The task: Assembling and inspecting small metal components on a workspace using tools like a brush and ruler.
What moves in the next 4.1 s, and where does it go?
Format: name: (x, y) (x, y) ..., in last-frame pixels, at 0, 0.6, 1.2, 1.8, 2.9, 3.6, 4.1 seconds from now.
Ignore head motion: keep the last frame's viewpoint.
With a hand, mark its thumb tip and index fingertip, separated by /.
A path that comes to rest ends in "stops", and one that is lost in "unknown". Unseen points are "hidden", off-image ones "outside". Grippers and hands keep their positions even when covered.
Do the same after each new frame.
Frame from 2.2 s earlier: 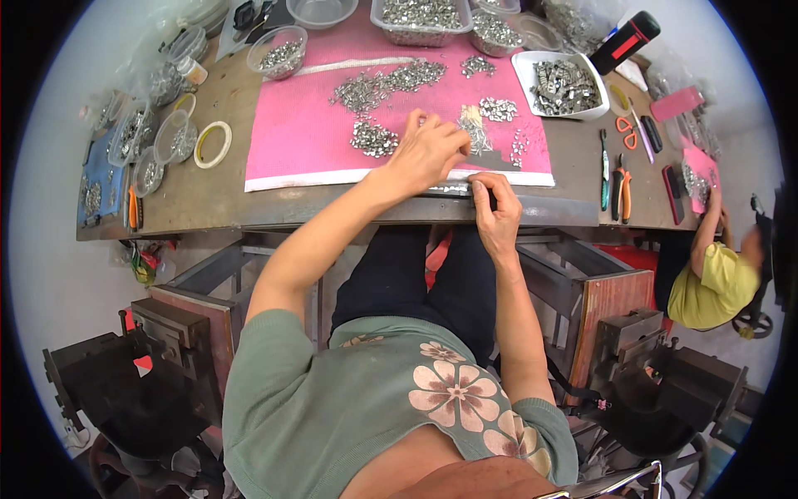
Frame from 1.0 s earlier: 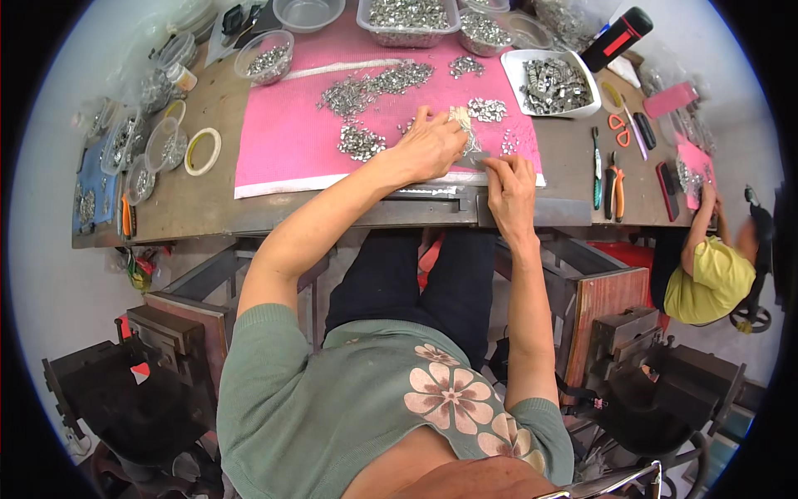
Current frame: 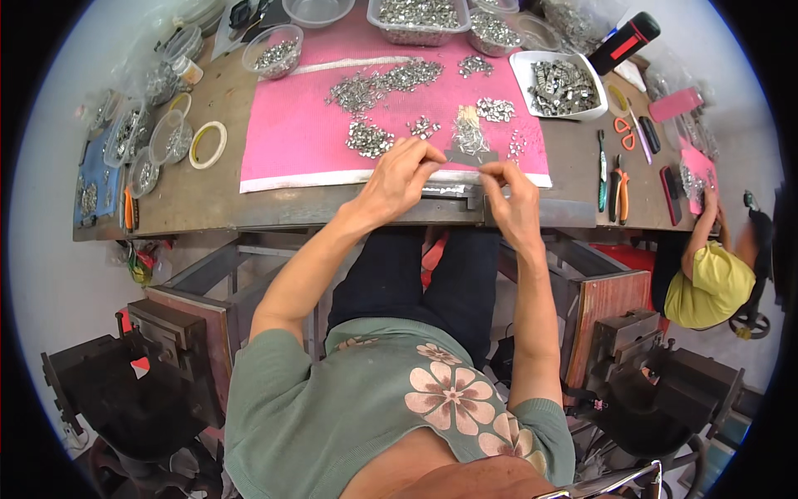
left hand: (436, 165)/(434, 161) (440, 184)/(440, 179) (446, 188)/(444, 184) (450, 188)/(449, 181) (435, 200)/(439, 171) (433, 200)/(435, 166) (349, 104)/(348, 87)
right hand: (484, 175)/(485, 168) (460, 187)/(462, 183) (476, 192)/(476, 179) (492, 155)/(490, 150) (460, 187)/(461, 184) (453, 190)/(454, 187) (434, 136)/(430, 129)

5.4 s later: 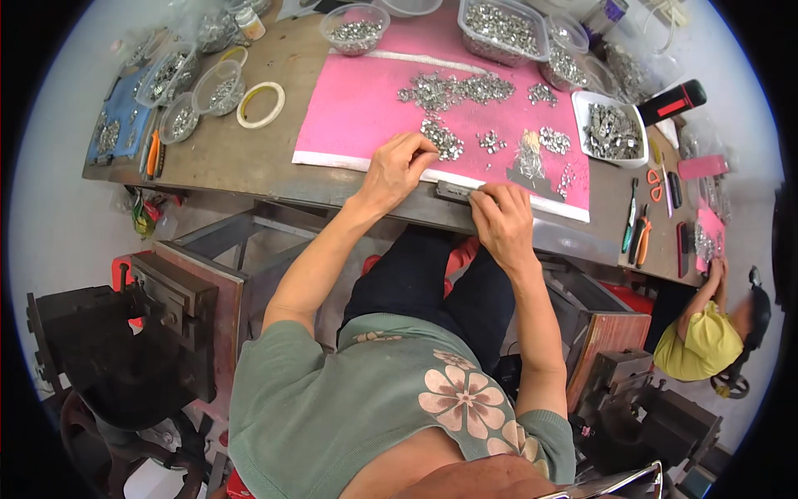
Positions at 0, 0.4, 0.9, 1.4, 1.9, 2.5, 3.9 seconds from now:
left hand: (432, 154)/(431, 148) (413, 153)/(410, 147) (407, 152)/(407, 146) (407, 157)/(405, 153) (458, 185)/(457, 181) (473, 197)/(472, 191) (396, 90)/(391, 86)
right hand: (477, 201)/(477, 194) (456, 163)/(456, 158) (477, 166)/(485, 166) (486, 184)/(489, 181) (487, 197)/(492, 194) (491, 200)/(493, 194) (499, 192)/(502, 187)

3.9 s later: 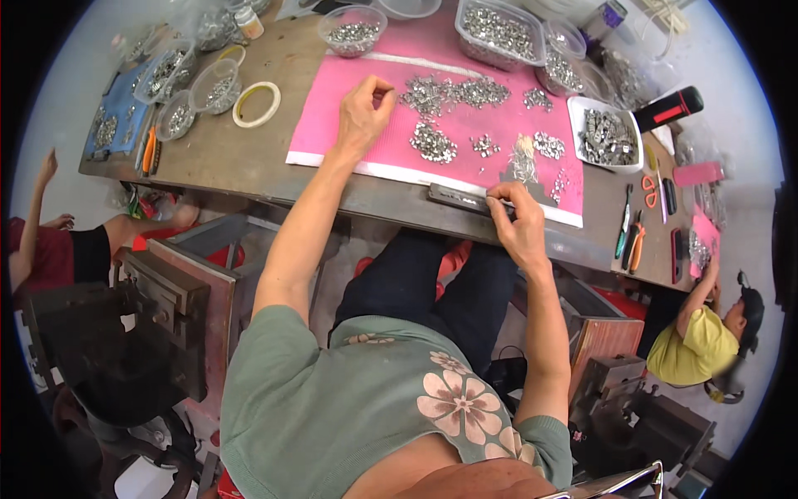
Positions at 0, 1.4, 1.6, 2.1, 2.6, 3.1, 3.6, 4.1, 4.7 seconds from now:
left hand: (392, 95)/(387, 91) (392, 150)/(390, 144) (407, 154)/(406, 149) (475, 205)/(475, 200) (474, 209)/(477, 201) (400, 156)/(401, 148) (404, 123)/(405, 116) (402, 118)/(401, 112) (466, 186)/(469, 182)
right hand: (492, 198)/(495, 194) (454, 118)/(458, 112) (465, 127)/(471, 126) (496, 186)/(499, 180) (505, 191)/(508, 187) (491, 208)/(495, 206) (517, 209)/(518, 204) stops

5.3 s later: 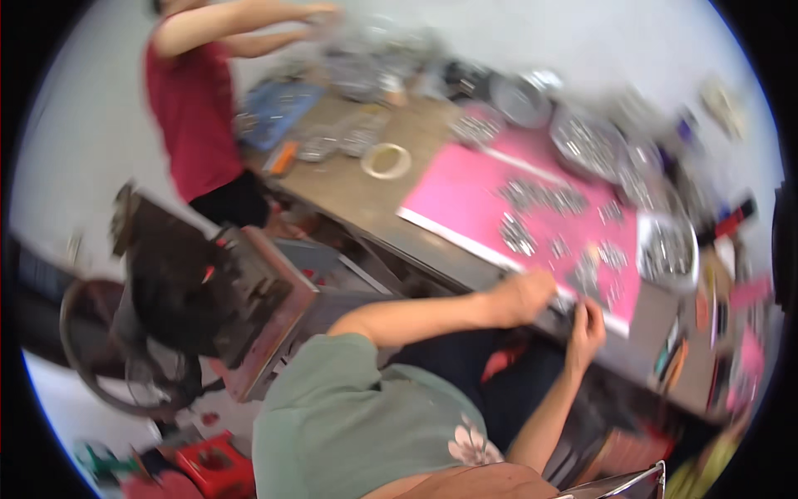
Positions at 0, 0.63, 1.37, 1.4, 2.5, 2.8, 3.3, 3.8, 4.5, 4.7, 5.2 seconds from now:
dark metal bar jig: (559, 303) (559, 303) (559, 303) (559, 303) (537, 292) (528, 290) (617, 384) outside outside outside outside
left hand: (543, 300)/(546, 294) (545, 301)/(553, 290) (549, 304)/(559, 289) (548, 304)/(558, 289) (517, 295)/(518, 261) (511, 290)/(513, 265) (571, 331)/(589, 320) (636, 476)/(642, 482) outside/(622, 490) outside/(620, 488) outside
right hand: (581, 304)/(579, 299) (588, 298)/(586, 291) (589, 305)/(587, 298) (589, 305)/(587, 299) (575, 336)/(590, 307) (568, 333)/(583, 307) (587, 410)/(615, 401) outside unknown

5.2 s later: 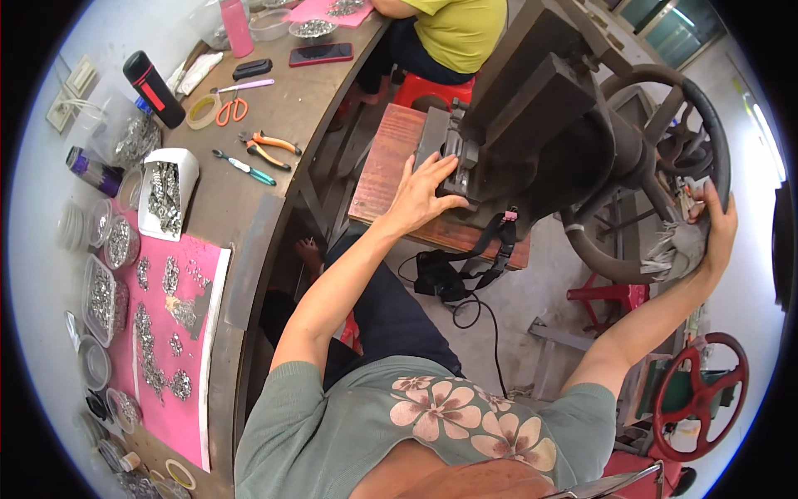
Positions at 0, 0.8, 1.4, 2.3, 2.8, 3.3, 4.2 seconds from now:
dark metal bar jig: (454, 157) (454, 156) (456, 156) (455, 153) (457, 152) (471, 153) (232, 302)
dark iron press handwheel: (651, 168) (648, 165) (648, 164) (646, 165) (642, 167) (623, 196) (623, 196)
left hand: (462, 204)/(451, 160) (462, 193)/(456, 172) (466, 195)/(450, 160) (462, 201)/(447, 157) (448, 146)/(461, 117) (469, 171)/(463, 156) (231, 333)/(217, 334)
right hand: (708, 180)/(703, 189) (713, 182)/(707, 188) (712, 186)/(705, 194) (672, 228)/(689, 228) (721, 141)/(735, 126) (657, 173)/(665, 147) (236, 295)/(220, 282)

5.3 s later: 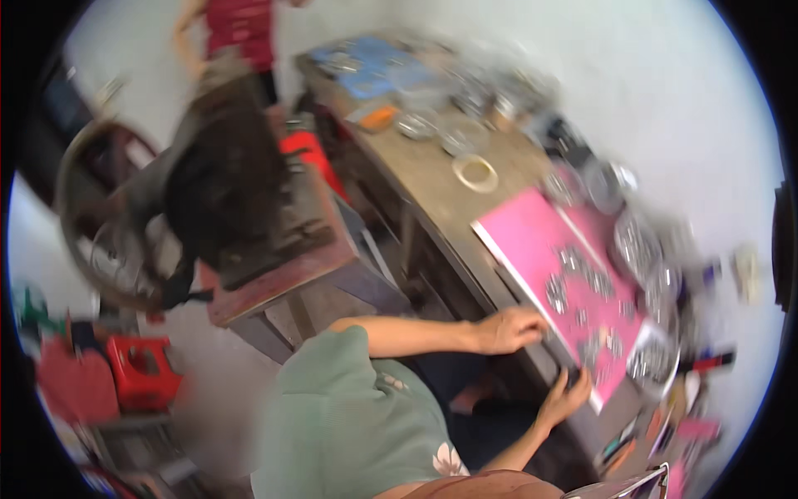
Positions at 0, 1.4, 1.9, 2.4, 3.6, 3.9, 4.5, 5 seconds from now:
dark metal bar jig: (552, 349) (566, 335) (556, 316) stops
left hand: (536, 338)/(544, 329) (534, 334)/(549, 314) (597, 360)/(602, 360) (596, 358)/(601, 355) (555, 349)/(561, 344) (560, 340)/(567, 341) (561, 353)/(569, 345) (550, 327)/(558, 324)
right hand: (565, 370)/(584, 367) (611, 383)/(615, 376) (598, 382)/(601, 376) (595, 380)/(598, 376) (563, 359)/(569, 357) (562, 359)/(569, 354) (594, 385)/(598, 380) (591, 374)/(595, 374)

